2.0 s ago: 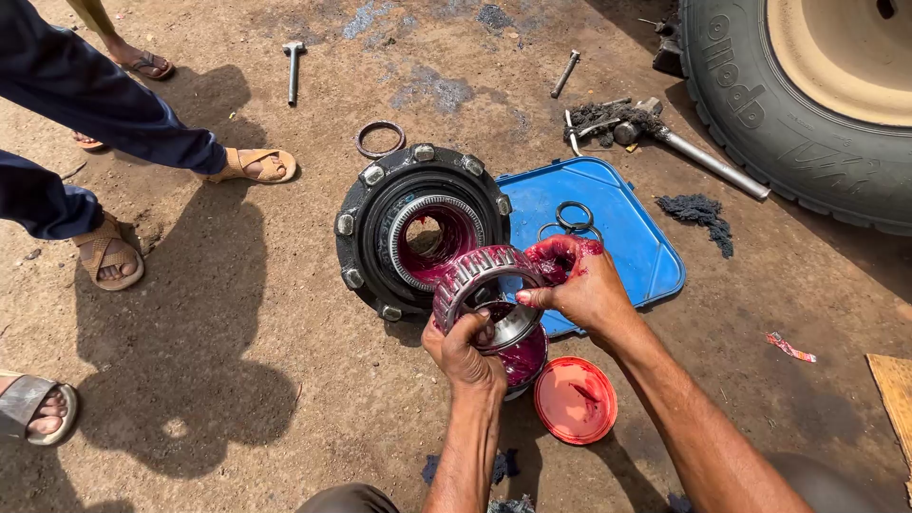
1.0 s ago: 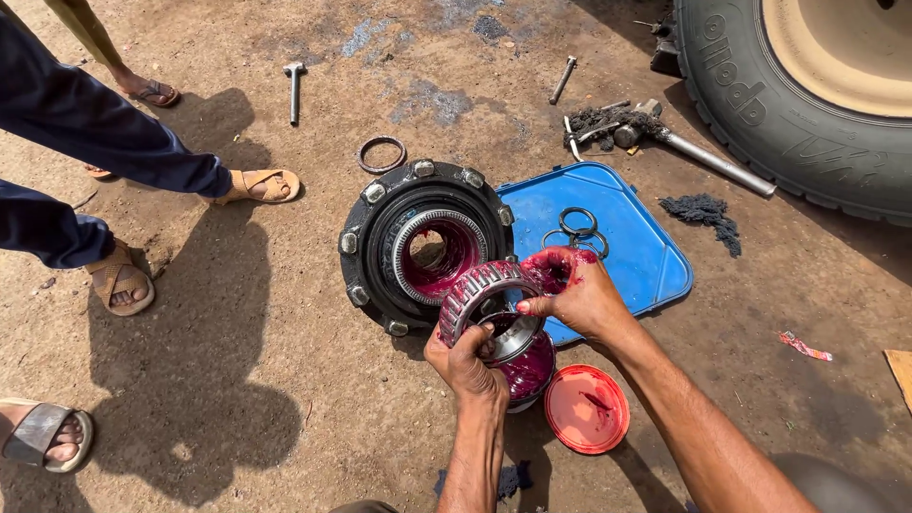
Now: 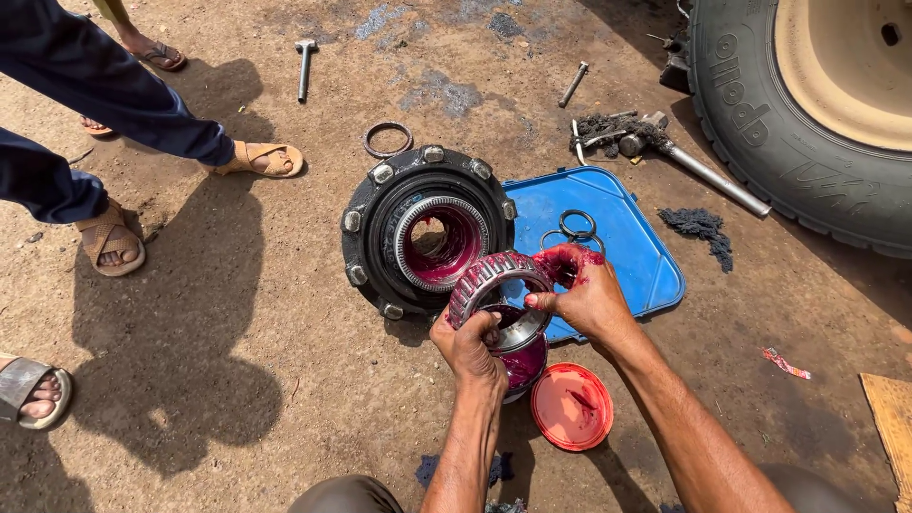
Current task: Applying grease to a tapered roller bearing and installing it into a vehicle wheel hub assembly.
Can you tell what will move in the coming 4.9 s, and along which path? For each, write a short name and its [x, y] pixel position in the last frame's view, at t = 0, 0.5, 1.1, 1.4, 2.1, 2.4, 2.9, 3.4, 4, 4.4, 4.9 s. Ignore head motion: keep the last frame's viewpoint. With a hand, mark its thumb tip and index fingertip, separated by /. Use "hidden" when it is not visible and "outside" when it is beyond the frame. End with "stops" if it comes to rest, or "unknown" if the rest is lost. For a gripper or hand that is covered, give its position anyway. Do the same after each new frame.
greased tapered roller bearing: [502, 301] [514, 316] [494, 299] [495, 299] [496, 299] [514, 317] [492, 295] [524, 324] [498, 311] stops
left hand: [490, 315]/[483, 304] [490, 317]/[474, 318] [487, 314]/[474, 306] [487, 320]/[475, 311] [484, 318]/[475, 313] [486, 319]/[474, 320] [487, 314]/[477, 303] [509, 333]/[512, 302] [486, 321]/[478, 313] [488, 325]/[482, 313] [491, 325]/[488, 304]
right hand: [526, 304]/[533, 260] [560, 252]/[547, 263] [520, 296]/[527, 263] [522, 299]/[526, 261] [525, 300]/[532, 267] [557, 242]/[539, 264] [520, 290]/[527, 261] [526, 279]/[526, 268] [521, 302]/[522, 275] [523, 305]/[523, 273] [527, 309]/[526, 268]

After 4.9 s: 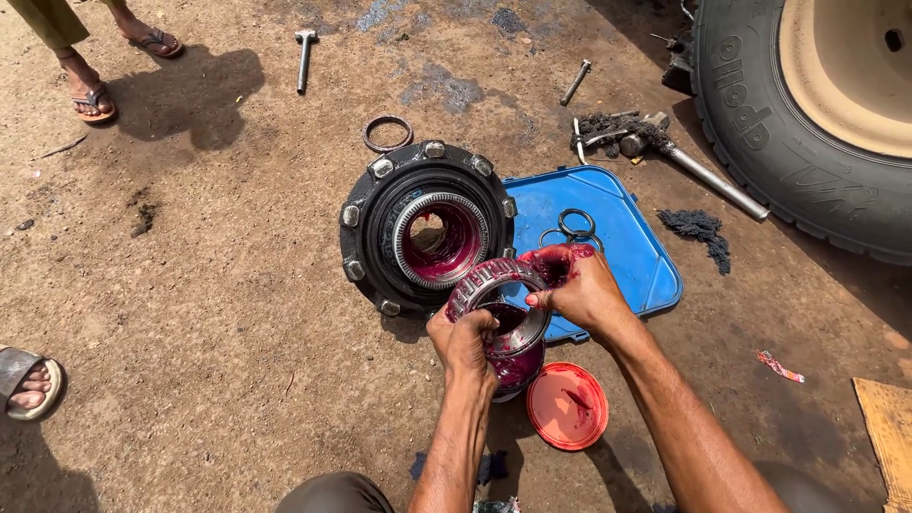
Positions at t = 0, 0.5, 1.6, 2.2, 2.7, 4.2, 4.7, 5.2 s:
greased tapered roller bearing: [499, 306] [498, 308] [501, 307] [507, 312] [504, 306] [532, 335] [497, 301] [492, 303]
left hand: [488, 317]/[486, 296] [490, 319]/[491, 297] [492, 316]/[493, 300] [494, 319]/[494, 305] [487, 315]/[483, 306] [506, 329]/[510, 317] [487, 308]/[477, 301] [485, 312]/[481, 290]
right hand: [525, 301]/[526, 260] [527, 306]/[528, 262] [526, 304]/[528, 267] [535, 275]/[534, 265] [552, 265]/[540, 259] [564, 263]/[545, 277] [524, 300]/[527, 268] [522, 302]/[524, 268]

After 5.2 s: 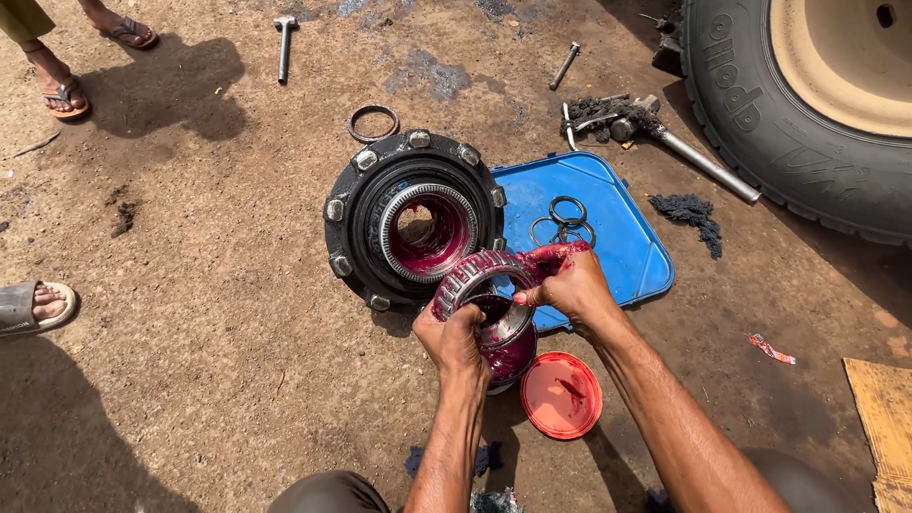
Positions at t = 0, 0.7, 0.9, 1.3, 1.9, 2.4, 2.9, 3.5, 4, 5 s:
greased tapered roller bearing: [486, 299] [491, 299] [492, 296] [489, 296] [514, 322] [484, 288] [486, 290] [485, 294] [494, 289] [500, 290]
left hand: [478, 309]/[474, 286] [480, 310]/[479, 284] [482, 309]/[481, 282] [480, 308]/[478, 280] [492, 320]/[491, 310] [473, 298]/[467, 290] [477, 302]/[472, 288] [478, 304]/[472, 281] [485, 300]/[483, 282] [483, 299]/[474, 297]
right hand: [516, 297]/[517, 262] [523, 294]/[521, 261] [519, 296]/[520, 253] [520, 293]/[521, 259] [547, 258]/[543, 251] [529, 257]/[520, 245] [512, 289]/[513, 251] [510, 292]/[510, 255] [537, 223]/[506, 231] [574, 265]/[559, 267]

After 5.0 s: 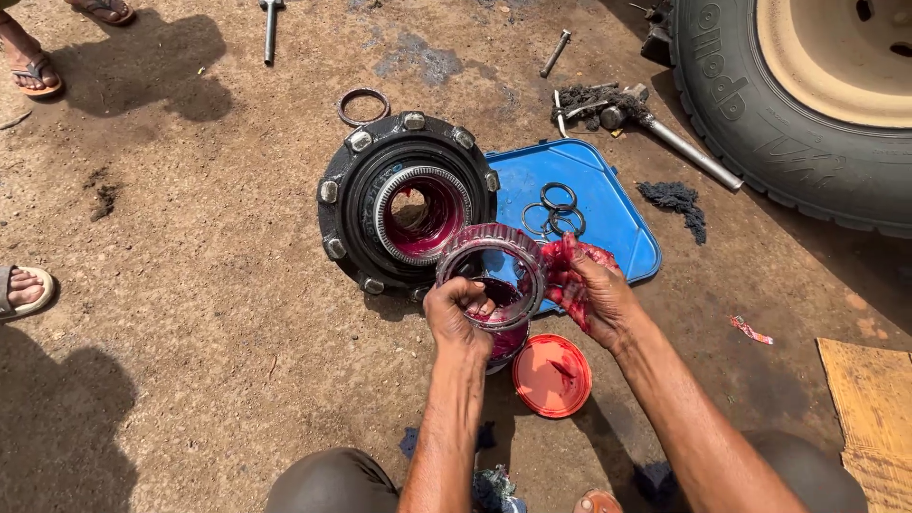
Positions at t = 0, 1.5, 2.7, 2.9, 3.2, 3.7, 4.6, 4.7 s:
greased tapered roller bearing: [492, 276] [495, 284] [487, 283] [489, 285] [490, 284] [511, 298] [488, 282] [488, 281]
right hand: [566, 252]/[551, 254] [524, 289]/[527, 258] [514, 286]/[518, 255] [521, 288]/[525, 259] [517, 290]/[523, 257] [567, 236]/[540, 255] [520, 287]/[524, 252] [521, 286]/[524, 258]

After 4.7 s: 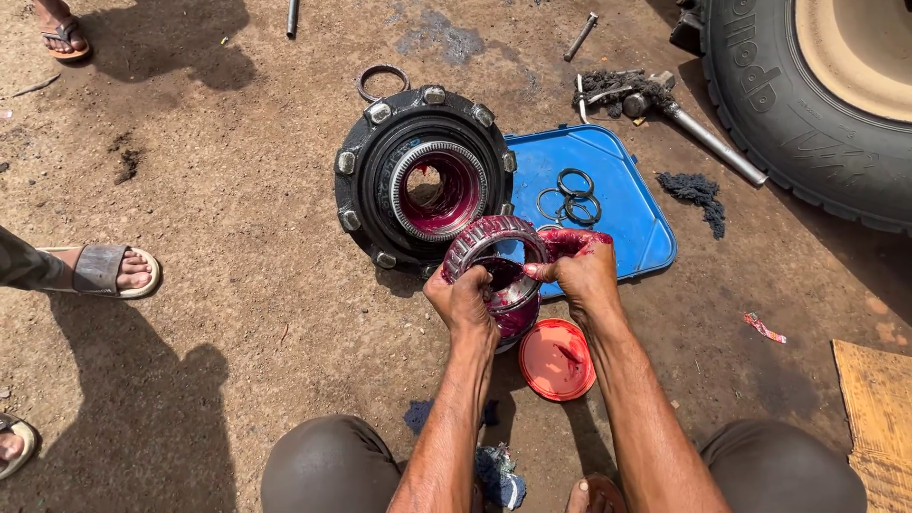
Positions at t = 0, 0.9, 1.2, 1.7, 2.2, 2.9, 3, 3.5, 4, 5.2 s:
left hand: [484, 271]/[480, 257] [489, 274]/[489, 253] [484, 277]/[483, 266] [489, 278]/[486, 279] [491, 268]/[486, 244] [500, 279]/[499, 263] [501, 279]/[499, 265] [499, 277]/[497, 267] [499, 277]/[498, 262] [491, 262]/[478, 265]
right hand: [528, 270]/[532, 242] [528, 273]/[534, 239] [552, 261]/[558, 235] [574, 240]/[562, 238] [536, 264]/[548, 226] [537, 273]/[545, 233] [539, 273]/[548, 237] [539, 271]/[548, 235] [539, 272]/[549, 233] [546, 261]/[534, 219]

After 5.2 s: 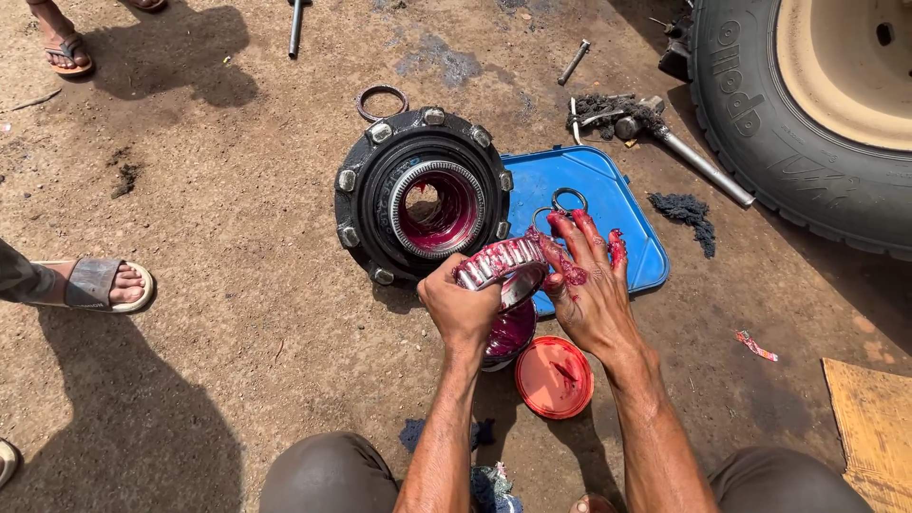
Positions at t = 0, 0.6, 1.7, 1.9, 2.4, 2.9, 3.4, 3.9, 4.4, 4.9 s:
greased tapered roller bearing: [502, 274] [535, 298] [486, 268] [464, 265] [519, 282] stops
left hand: [494, 276]/[482, 279] [513, 295]/[504, 296] [462, 280]/[459, 273] [444, 275]/[437, 284] [494, 283]/[501, 272] [497, 277]/[495, 274] [503, 283]/[501, 270] stops
right hand: [551, 276]/[538, 235] [672, 224]/[588, 200] [647, 227]/[561, 196] [637, 243]/[546, 226] [525, 221]/[534, 195] [560, 273]/[548, 244] [544, 285]/[552, 239] [540, 286]/[544, 238] stops

